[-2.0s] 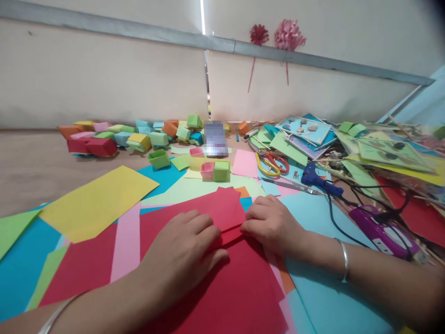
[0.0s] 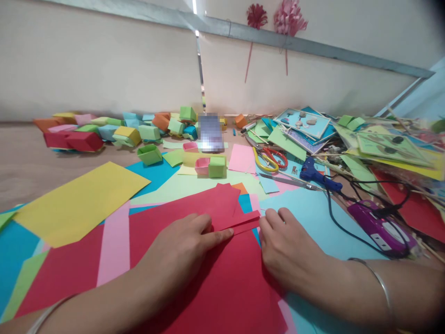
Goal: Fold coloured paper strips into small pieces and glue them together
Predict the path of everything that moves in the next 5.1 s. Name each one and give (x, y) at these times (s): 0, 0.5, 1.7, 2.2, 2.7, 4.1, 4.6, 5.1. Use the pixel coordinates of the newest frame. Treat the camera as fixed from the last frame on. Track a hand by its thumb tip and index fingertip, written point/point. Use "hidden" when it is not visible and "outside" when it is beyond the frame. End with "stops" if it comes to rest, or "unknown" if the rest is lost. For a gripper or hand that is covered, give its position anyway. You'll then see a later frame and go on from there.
red paper strip: (229, 225) (229, 225) (217, 232) (213, 235) (217, 232) (222, 223) (222, 224) (224, 229)
right hand: (268, 243)/(270, 255) (253, 249)/(253, 255) (244, 240)/(246, 250) (244, 243)/(246, 250) (243, 240)/(247, 251) (240, 215)/(243, 215) (245, 219)/(246, 220) (248, 226)/(245, 228)

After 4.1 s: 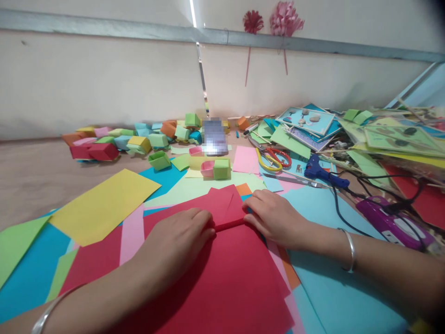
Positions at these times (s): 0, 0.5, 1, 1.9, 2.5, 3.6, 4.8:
red paper strip: (228, 223) (228, 224) (230, 228) (234, 238) (232, 201) (204, 212) (217, 198)
left hand: (206, 225)/(205, 235) (207, 230)/(211, 232) (208, 231)/(212, 231) (218, 231)/(219, 237) (211, 203)/(213, 209) (210, 193)/(204, 205) (210, 203)/(218, 198)
right hand: (245, 214)/(248, 215) (250, 218)/(251, 219) (253, 225)/(250, 227) (252, 223)/(257, 238) (257, 199)/(261, 207) unknown

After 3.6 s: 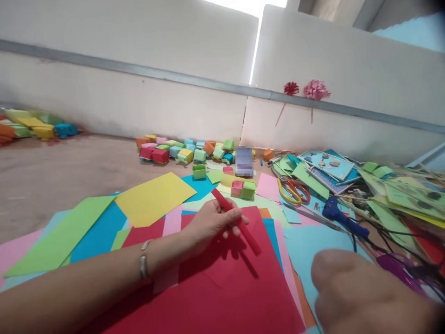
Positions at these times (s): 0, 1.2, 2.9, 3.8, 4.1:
red paper strip: (236, 222) (246, 214) (243, 228) (246, 212) (245, 230)
left hand: (246, 207)/(236, 217) (243, 216)/(247, 213) (239, 228)/(244, 234) (240, 217)/(239, 223) (243, 231)/(248, 232)

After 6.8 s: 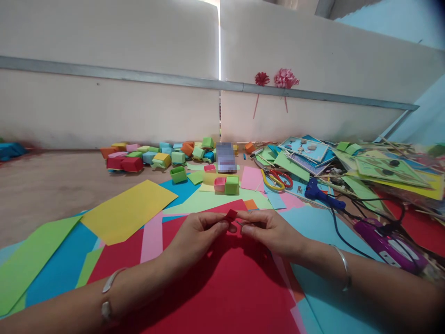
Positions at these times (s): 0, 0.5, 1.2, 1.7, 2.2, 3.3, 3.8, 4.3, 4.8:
left hand: (235, 223)/(237, 230) (231, 225)/(237, 221) (232, 223)/(234, 230) (232, 222)/(234, 229) (232, 221)/(233, 231) (231, 221)/(233, 229) (232, 222)/(236, 226) (232, 218)/(236, 223) (234, 221)/(235, 227)
right hand: (239, 230)/(225, 223) (239, 227)/(230, 217) (241, 230)/(231, 225) (241, 230)/(230, 224) (242, 230)/(231, 227) (241, 230)/(234, 230) (240, 230)/(229, 218) stops

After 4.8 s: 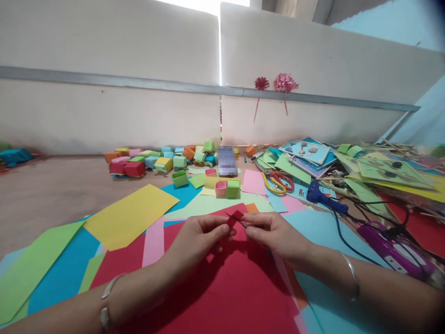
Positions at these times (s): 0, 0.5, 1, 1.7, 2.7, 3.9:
red paper strip: (233, 221) (231, 225) (232, 230) (233, 242) (237, 228) (236, 230)
slim metal craft knife: (245, 224) (256, 224) (267, 225) (261, 245) (258, 229) (250, 223)
left hand: (236, 225)/(236, 231) (236, 227)/(233, 241) (233, 222)/(235, 236) (243, 250)/(243, 265) (236, 232)/(239, 233) (239, 230)/(240, 236)
right hand: (241, 234)/(228, 221) (248, 227)/(229, 218) (240, 226)/(228, 217) (240, 237)/(242, 246) (246, 229)/(239, 227) (246, 229)/(238, 221)

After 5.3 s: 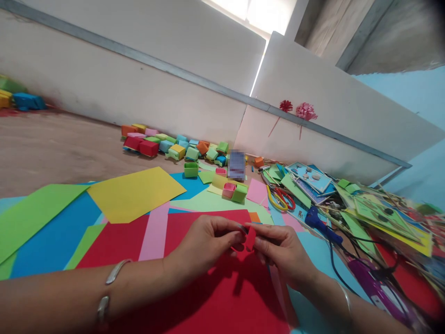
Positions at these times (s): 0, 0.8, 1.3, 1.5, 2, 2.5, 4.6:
red paper strip: (249, 240) (245, 238) (243, 241) (244, 244) (242, 249) (232, 221) hidden
slim metal craft knife: hidden (265, 240) (267, 250) (268, 251) (262, 252) (262, 233) (288, 225)
left hand: (248, 235)/(249, 244) (248, 241)/(247, 244) (250, 250)/(246, 254) (250, 254)/(245, 259) (252, 260)/(246, 267) (242, 223)/(233, 211) unknown
right hand: (249, 240)/(241, 227) (253, 236)/(244, 225) (250, 241)/(244, 246) (252, 245)/(247, 251) (251, 249)/(253, 259) (262, 235)/(254, 221) (290, 222)/(284, 218)

